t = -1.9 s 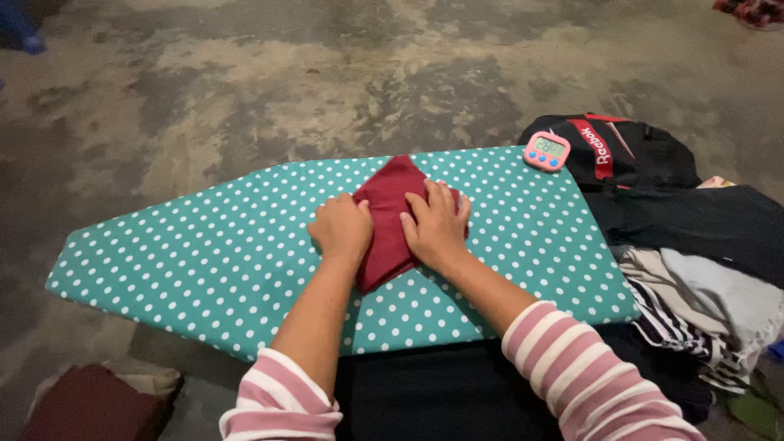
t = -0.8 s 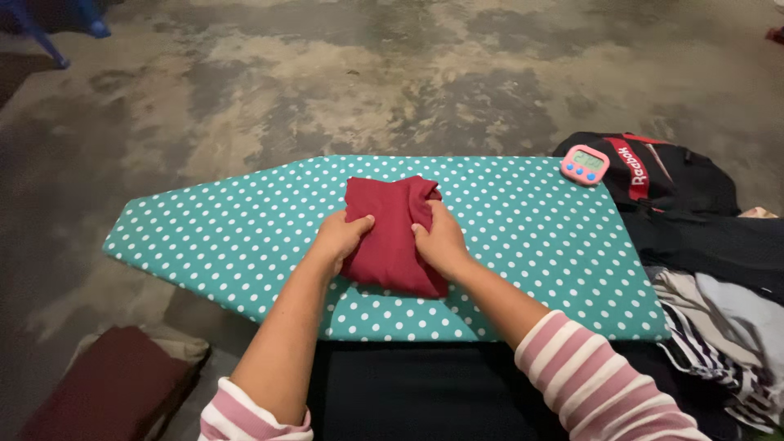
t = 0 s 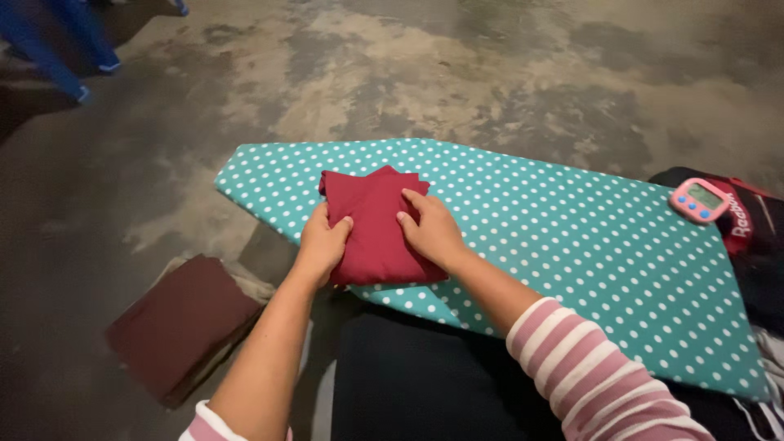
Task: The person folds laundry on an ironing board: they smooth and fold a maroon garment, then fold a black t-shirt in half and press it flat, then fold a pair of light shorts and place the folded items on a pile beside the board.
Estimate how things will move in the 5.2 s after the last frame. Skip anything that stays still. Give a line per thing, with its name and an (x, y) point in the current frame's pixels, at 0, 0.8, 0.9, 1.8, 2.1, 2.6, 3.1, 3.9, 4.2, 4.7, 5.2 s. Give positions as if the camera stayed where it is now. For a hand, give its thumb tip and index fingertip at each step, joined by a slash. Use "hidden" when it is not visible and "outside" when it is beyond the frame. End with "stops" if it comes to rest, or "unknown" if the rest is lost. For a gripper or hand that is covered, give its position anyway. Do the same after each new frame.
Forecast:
folded maroon garment: (379, 228) (263, 250) (243, 259) (186, 322) (183, 316) (186, 313) (186, 313) (186, 313) (186, 313) hidden hidden
left hand: (350, 218)/(345, 207) (218, 252)/(209, 235) (198, 261)/(188, 243) (170, 356)/(126, 349) (174, 351)/(132, 338) (196, 298)/(160, 277) (268, 233)/(245, 203) (467, 219)/(460, 189) (535, 227)/(533, 194) (649, 245)/(649, 215) (749, 275)/(760, 244)
right hand: (401, 217)/(407, 192) (286, 247)/(272, 214) (269, 254)/(250, 223) (230, 294)/(206, 272) (226, 309)/(205, 278) (223, 300)/(211, 263) (285, 246)/(278, 213) (475, 230)/(480, 201) (540, 232)/(547, 202) (650, 249)/(666, 221) (769, 280)/outside

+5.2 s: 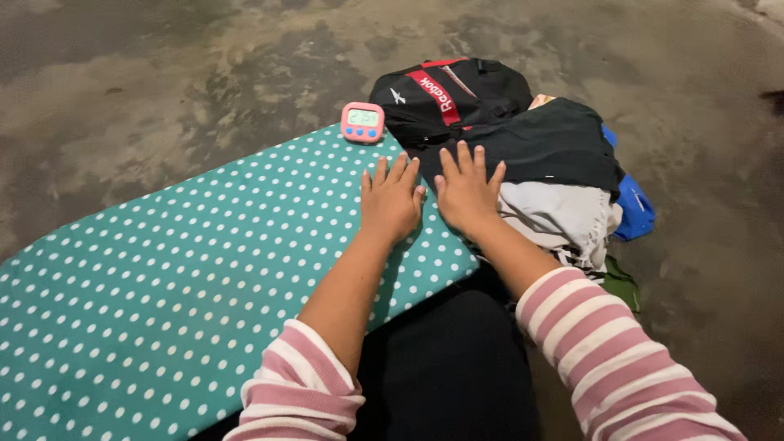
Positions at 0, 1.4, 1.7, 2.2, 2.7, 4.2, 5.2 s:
black t-shirt with yellow print: (539, 147) (532, 139) (532, 152) (467, 166) (317, 181) (201, 256) (190, 244)
left hand: (421, 190)/(415, 160) (448, 197)/(437, 165) (478, 203)/(432, 131) (405, 155)/(411, 137) (267, 169)/(260, 156) (176, 287)/(115, 284) (249, 325)/(221, 293)
right hand: (438, 182)/(445, 151) (552, 117)/(553, 114) (508, 100)/(507, 96) (413, 195)/(420, 124) (395, 208)/(376, 163) (237, 301)/(222, 267) (257, 221)/(251, 218)

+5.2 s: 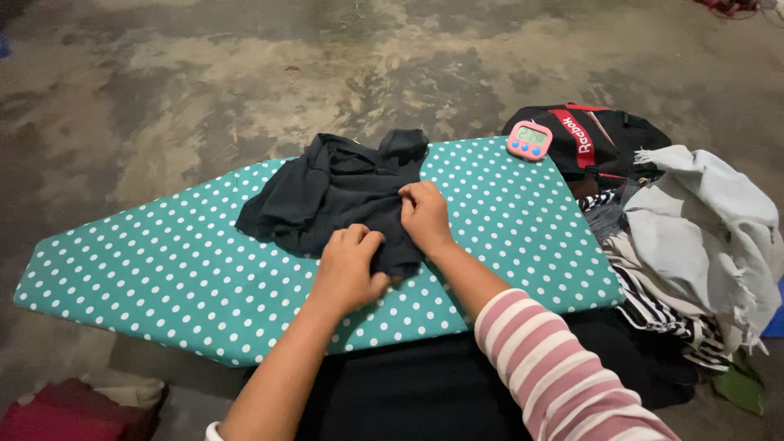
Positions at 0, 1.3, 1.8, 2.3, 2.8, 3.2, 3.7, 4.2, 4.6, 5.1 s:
black t-shirt with yellow print: (339, 202) (335, 192) (336, 196) (339, 197) (342, 208) (347, 211) (336, 223) (341, 215) (346, 204) (353, 217)
left hand: (392, 276)/(380, 242) (348, 233)/(345, 236) (320, 219)/(320, 221) (355, 226)/(346, 218) (314, 174)/(320, 184) (305, 216)/(305, 177) (336, 193)/(332, 198) (293, 187)/(278, 181) (282, 208)/(265, 172) (317, 237)/(318, 196)
right hand: (407, 196)/(404, 192) (399, 205)/(391, 200) (381, 212)/(387, 199) (402, 172)/(396, 173) (397, 191)/(388, 175) (402, 163)/(398, 159) (358, 229)/(366, 175) (443, 176)/(436, 161) (423, 164)/(407, 169) (423, 176)/(433, 160)

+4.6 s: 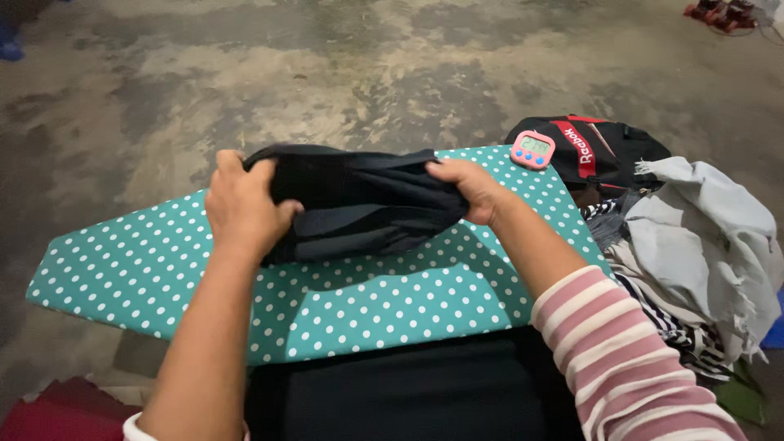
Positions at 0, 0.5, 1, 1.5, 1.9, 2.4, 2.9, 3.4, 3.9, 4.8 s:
black t-shirt with yellow print: (355, 205) (362, 217) (355, 220) (361, 235) (364, 222) (369, 228) (358, 234) (352, 235) (358, 222) (355, 231)
left hand: (292, 207)/(278, 171) (325, 236)/(328, 196) (334, 208)/(334, 200) (346, 204)/(345, 205) (328, 223)/(321, 184) (340, 230)/(333, 177) (334, 197)/(333, 198) (330, 190)/(336, 192) (336, 187)/(302, 189) (349, 201)/(352, 202)
right hand: (431, 167)/(415, 171) (431, 178)/(440, 163) (377, 248)/(384, 194) (401, 212)/(397, 186) (405, 196)/(394, 178) (409, 160)/(376, 185) (391, 223)/(382, 191) (371, 215)/(386, 207) (408, 166)/(404, 170) (381, 210)/(392, 197)

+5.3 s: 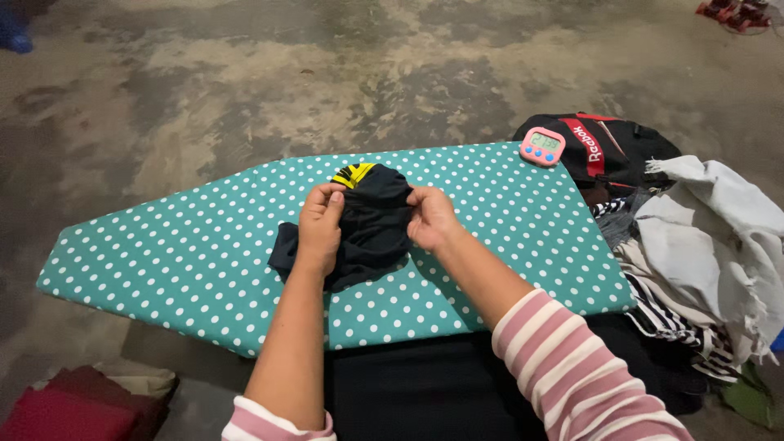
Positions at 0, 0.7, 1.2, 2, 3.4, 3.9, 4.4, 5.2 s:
black t-shirt with yellow print: (361, 228) (365, 233) (362, 235) (360, 231) (361, 236) (369, 228) (340, 213) (348, 232)
left hand: (340, 194)/(346, 190) (355, 213)/(357, 194) (381, 210)/(356, 206) (338, 175)/(343, 179) (355, 191)/(354, 184) (370, 214)/(353, 184) (303, 165)/(303, 148) (358, 181)/(357, 190)
right hand: (406, 196)/(393, 183) (402, 186)/(396, 183) (388, 192)/(387, 200) (373, 204)/(377, 190) (378, 197)/(383, 194) (415, 160)/(418, 158) (414, 165)/(416, 166) (411, 167)/(410, 170)

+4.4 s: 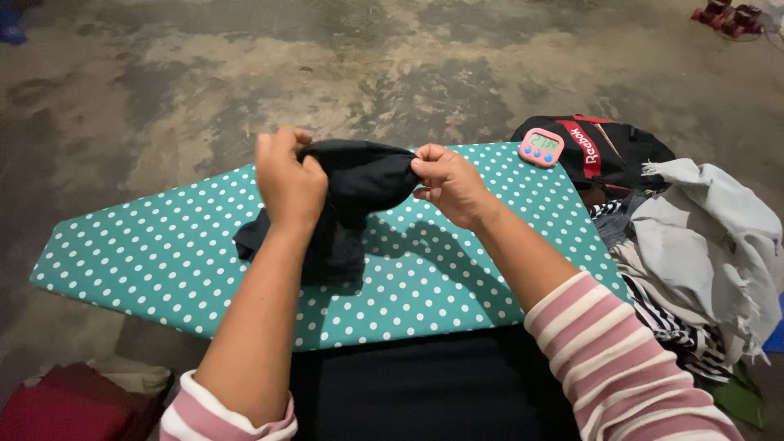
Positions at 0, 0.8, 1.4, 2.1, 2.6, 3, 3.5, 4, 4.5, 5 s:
black t-shirt with yellow print: (341, 208) (348, 228) (347, 224) (349, 225) (353, 222) (358, 225) (350, 231) (373, 187) (381, 218) (391, 224)
left hand: (303, 159)/(304, 142) (358, 176)/(357, 185) (337, 165)/(336, 172) (341, 171)/(342, 162) (345, 190)/(351, 182) (355, 194)/(357, 187) (329, 236)/(312, 187) (282, 195)/(283, 184) (337, 178)/(345, 175) (326, 183)/(336, 187)
right hand: (415, 161)/(418, 162) (412, 163)/(410, 166) (409, 183)/(412, 181) (402, 189)/(405, 170) (444, 153)/(448, 150) (442, 168)/(454, 150) (426, 190)/(419, 181) (504, 157)/(502, 146) (401, 200)/(389, 180) (404, 172)/(411, 164)

